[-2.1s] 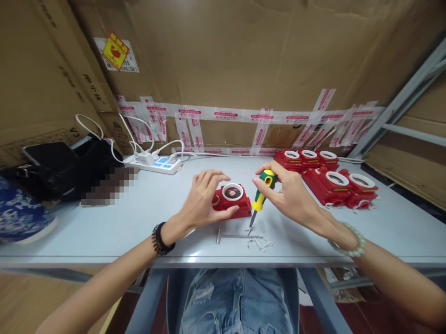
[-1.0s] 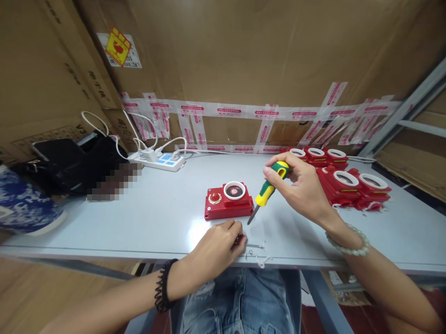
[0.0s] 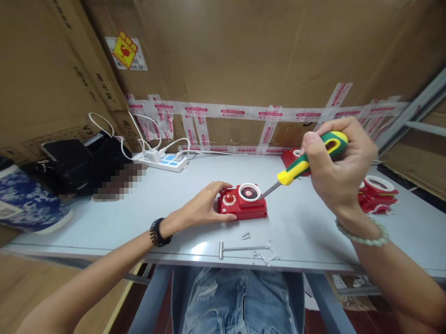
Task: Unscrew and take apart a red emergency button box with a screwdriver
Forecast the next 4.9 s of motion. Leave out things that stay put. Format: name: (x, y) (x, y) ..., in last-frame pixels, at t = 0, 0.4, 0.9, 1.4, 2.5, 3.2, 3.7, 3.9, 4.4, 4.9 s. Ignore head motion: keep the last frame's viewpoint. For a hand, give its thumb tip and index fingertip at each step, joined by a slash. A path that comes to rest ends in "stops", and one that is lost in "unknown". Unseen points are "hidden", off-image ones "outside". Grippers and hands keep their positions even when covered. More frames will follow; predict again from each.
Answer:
green and yellow screwdriver: (298, 167) (256, 183) (250, 185) (248, 186) (247, 187) (254, 188) (238, 191) (233, 191) (236, 194) (241, 192)
red button box cover with white ring: (242, 197) (254, 204) (253, 206) hidden hidden (254, 205) (246, 211) (245, 213) (247, 213) (251, 211)
red button box base: (245, 213) (259, 218) (257, 220) hidden hidden (258, 220) (255, 222) stops
left hand: (235, 218)/(234, 188) (248, 231)/(246, 200) (246, 231)/(249, 198) unknown
right hand: (306, 134)/(312, 143) (249, 159)/(256, 161) (245, 164)/(250, 165) (243, 165)/(250, 167) (242, 165)/(247, 165) (254, 163)/(269, 169) (234, 171)/(242, 170) (223, 182)/(227, 178) (222, 185)/(241, 178) (230, 174)/(240, 174)

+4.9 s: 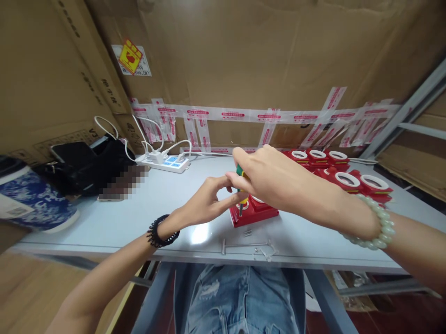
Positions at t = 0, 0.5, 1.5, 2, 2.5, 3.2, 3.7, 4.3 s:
red button box cover with white ring: (253, 206) (253, 206) (236, 204) (236, 208) (234, 203) stops
red button box base: (256, 217) (256, 217) (234, 217) stops
left hand: (246, 195)/(244, 197) (253, 197)/(249, 190) (244, 194)/(242, 206) (246, 196)/(249, 202) stops
right hand: (232, 172)/(240, 172) (233, 175)/(246, 170) (234, 171)/(242, 166) (228, 174)/(242, 166) (239, 182)/(247, 174) (239, 177)/(235, 168) (239, 174)/(239, 168) (239, 167)/(246, 167)

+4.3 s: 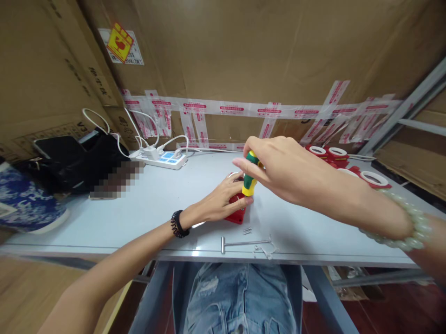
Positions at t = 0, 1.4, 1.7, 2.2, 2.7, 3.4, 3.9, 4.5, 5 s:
green and yellow screwdriver: (249, 181) (250, 181) (248, 182) (247, 179) (253, 181) (251, 179) (273, 168) (282, 168) (269, 166)
red button box cover with white ring: (237, 199) (235, 198) (235, 198) (233, 198) (234, 197) (236, 198) (240, 194) (242, 194) (236, 188)
red button box base: (236, 218) (235, 217) (235, 218) (235, 217) (235, 217) (236, 218) (239, 216) (239, 214) (240, 204)
small silver screw: hidden hidden hidden hidden hidden hidden (248, 204) (263, 234) hidden
left hand: (253, 200)/(249, 201) (250, 201)/(251, 203) (251, 205)/(251, 198) (249, 205)/(252, 196) (249, 203)/(251, 203) (248, 212)/(253, 198) (248, 209)/(246, 206) (241, 221)/(249, 205) (242, 208)/(241, 177)
right hand: (243, 163)/(250, 163) (249, 167)/(240, 157) (245, 169)/(241, 164) (251, 171)/(250, 166) (250, 165)/(251, 165) (248, 165)/(246, 158) (269, 146)/(269, 143) (278, 143)/(277, 141) (265, 145)/(268, 142)

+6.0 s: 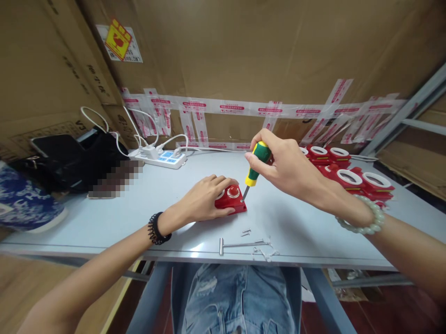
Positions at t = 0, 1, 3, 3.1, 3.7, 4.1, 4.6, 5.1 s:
red button box base: (233, 207) (220, 208) (220, 208) (220, 208) (226, 217) stops
left hand: (235, 209)/(237, 187) (220, 331)/(234, 312) unknown
right hand: (250, 156)/(253, 153) (253, 157)/(263, 156) (246, 163)/(260, 157) (244, 162)/(259, 157) (242, 168)/(249, 164) (243, 164)/(258, 164) (241, 166)/(256, 161) (250, 161)/(256, 164)

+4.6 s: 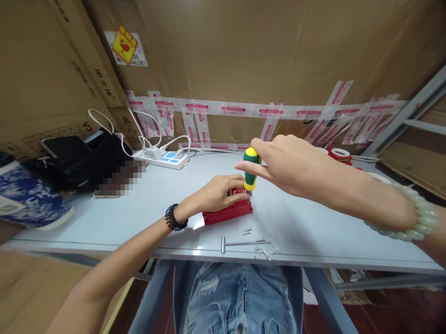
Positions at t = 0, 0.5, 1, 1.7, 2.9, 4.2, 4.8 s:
green and yellow screwdriver: (250, 176) (255, 176) (259, 176) (259, 176) (255, 178) (258, 174) (259, 171)
left hand: (250, 197)/(250, 195) (250, 199)/(251, 196) (248, 199)/(249, 198) (243, 201)/(246, 195) (251, 203)/(248, 199) (248, 202)/(246, 200) (248, 207)/(247, 197)
right hand: (243, 165)/(257, 161) (251, 161)/(258, 164) (254, 165)/(247, 155) (246, 160)/(259, 155) (248, 166)/(240, 150) (256, 161)/(252, 151) (258, 154)/(253, 148)

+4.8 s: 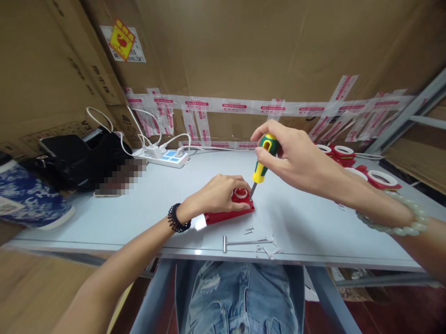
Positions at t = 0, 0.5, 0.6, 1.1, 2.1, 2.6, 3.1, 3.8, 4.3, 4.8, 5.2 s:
green and yellow screwdriver: (261, 169) (305, 202) (305, 215) (285, 207) (256, 195) (265, 215) (289, 180) (295, 189) (289, 188) (303, 177) (308, 178)
red button box cover with white ring: (236, 197) (236, 196) (236, 196) (236, 197) (236, 196) (234, 194) (228, 192) (250, 162) (247, 160) (266, 144) (272, 145)
red button box base: (230, 215) (229, 216) (229, 216) (228, 217) (228, 216) (228, 214) (230, 213) (229, 205) stops
small silver screw: (250, 200) (250, 200) (249, 199) (249, 199) (250, 199) (253, 225) (264, 239) stops
left hand: (250, 206)/(249, 196) (246, 205)/(249, 187) (245, 206)/(248, 186) (243, 206)/(248, 185) (243, 207)/(247, 186) (247, 202)/(250, 180) (226, 208)/(224, 180) (246, 177)/(243, 148) (239, 162)/(239, 151) (239, 155)/(245, 158) (246, 188)/(242, 177)
right hand: (261, 151)/(255, 145) (259, 179)/(255, 180) (251, 195)/(257, 196) (256, 198)/(258, 207) (254, 198)/(256, 201) (255, 218)/(255, 221) (265, 179)/(265, 184) (262, 151)/(262, 160) (264, 156)/(267, 157) (282, 143)/(283, 148) (287, 142)/(290, 148)

